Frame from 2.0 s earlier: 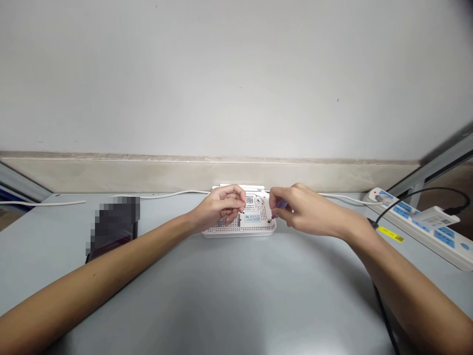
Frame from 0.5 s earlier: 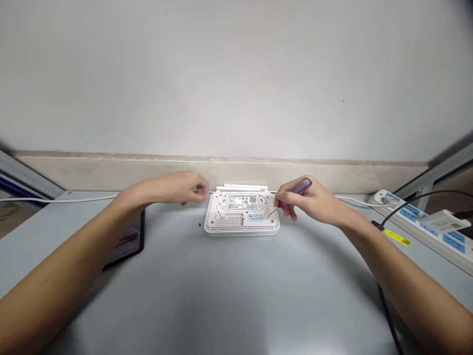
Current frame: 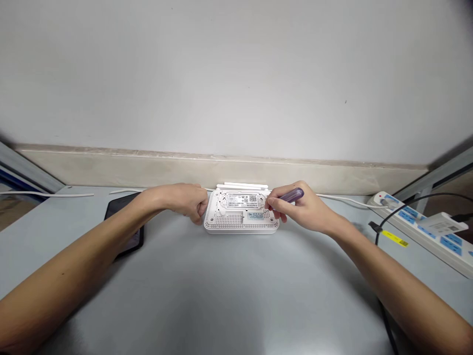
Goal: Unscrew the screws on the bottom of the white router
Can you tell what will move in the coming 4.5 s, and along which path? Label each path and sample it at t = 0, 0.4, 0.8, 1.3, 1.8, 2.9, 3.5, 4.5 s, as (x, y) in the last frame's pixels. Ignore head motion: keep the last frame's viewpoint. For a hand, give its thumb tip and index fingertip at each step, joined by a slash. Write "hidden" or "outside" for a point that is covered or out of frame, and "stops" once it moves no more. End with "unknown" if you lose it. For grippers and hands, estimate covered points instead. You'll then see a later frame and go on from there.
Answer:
left hand: (199, 223)/(197, 219) (199, 219)/(196, 216) (193, 217)/(196, 217) (190, 213)/(199, 210) (217, 200)/(220, 197) (248, 193)/(243, 193) (250, 196)/(246, 190) (250, 196)/(247, 191)
right hand: (273, 203)/(271, 216) (271, 205)/(271, 217) (272, 206)/(272, 218) (273, 206)/(273, 217) (273, 208)/(273, 217) (273, 194)/(267, 203) (268, 201)/(261, 207) (267, 201)/(260, 206)

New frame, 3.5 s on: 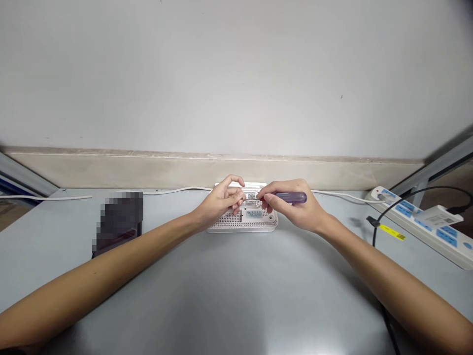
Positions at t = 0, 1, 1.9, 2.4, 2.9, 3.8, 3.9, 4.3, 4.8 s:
purple-handled screwdriver: (281, 198) (280, 197) (278, 204) (278, 212) (275, 216) (272, 229) (272, 228) (278, 216) (282, 204)
right hand: (266, 198)/(260, 204) (265, 198)/(258, 204) (262, 205)/(253, 207) (265, 210)/(256, 216) (263, 213)/(255, 217) (262, 219)/(259, 225) (264, 215)/(264, 224) (267, 209)/(264, 217) (268, 202)/(259, 206)

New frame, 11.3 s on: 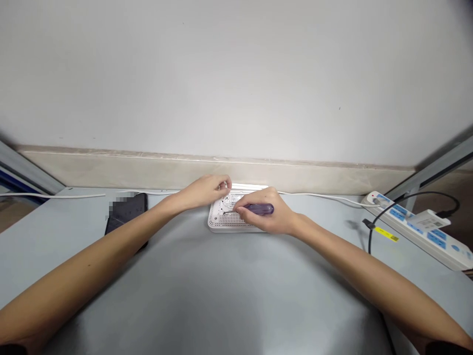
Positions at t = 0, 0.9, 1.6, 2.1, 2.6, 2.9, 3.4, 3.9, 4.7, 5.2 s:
purple-handled screwdriver: (251, 208) (231, 204) (213, 198) (210, 200) (209, 201) (215, 205) stops
small black screw: (223, 213) (216, 218) (215, 218) hidden hidden hidden hidden hidden hidden hidden
left hand: (229, 189)/(229, 192) (221, 197)/(218, 195) (214, 158)/(211, 170) (223, 192)/(226, 189) (215, 196)/(215, 184) (216, 200)/(220, 189) (213, 194)/(213, 184) (211, 195)/(216, 185) (219, 203)/(226, 195) (215, 194)/(219, 185)
right hand: (241, 213)/(239, 220) (224, 211)/(225, 219) (243, 188)/(240, 187) (262, 203)/(255, 200) (266, 207)/(256, 206) stops

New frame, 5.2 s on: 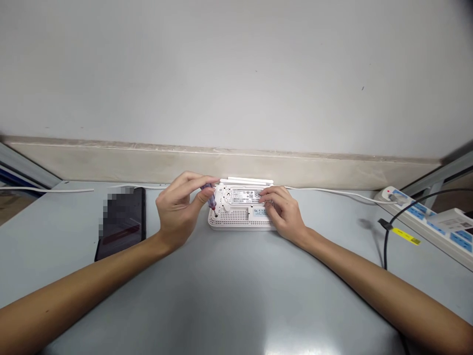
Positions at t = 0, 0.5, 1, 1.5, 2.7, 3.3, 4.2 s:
left hand: (212, 190)/(217, 181) (216, 194)/(217, 178) (210, 189)/(217, 179) (207, 189)/(218, 181) (206, 187)/(217, 181) (201, 186)/(214, 178) (204, 189)/(215, 183)

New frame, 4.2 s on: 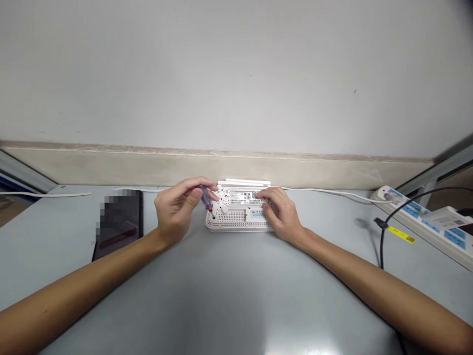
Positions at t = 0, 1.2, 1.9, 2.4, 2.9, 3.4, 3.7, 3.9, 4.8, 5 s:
left hand: (201, 192)/(213, 185) (209, 199)/(212, 187) (208, 199)/(214, 187) (212, 198)/(215, 185) (208, 195)/(216, 186) (211, 198)/(220, 189) (218, 199)/(223, 189) (219, 202)/(222, 189) (206, 191)/(218, 188) (202, 193)/(217, 193)

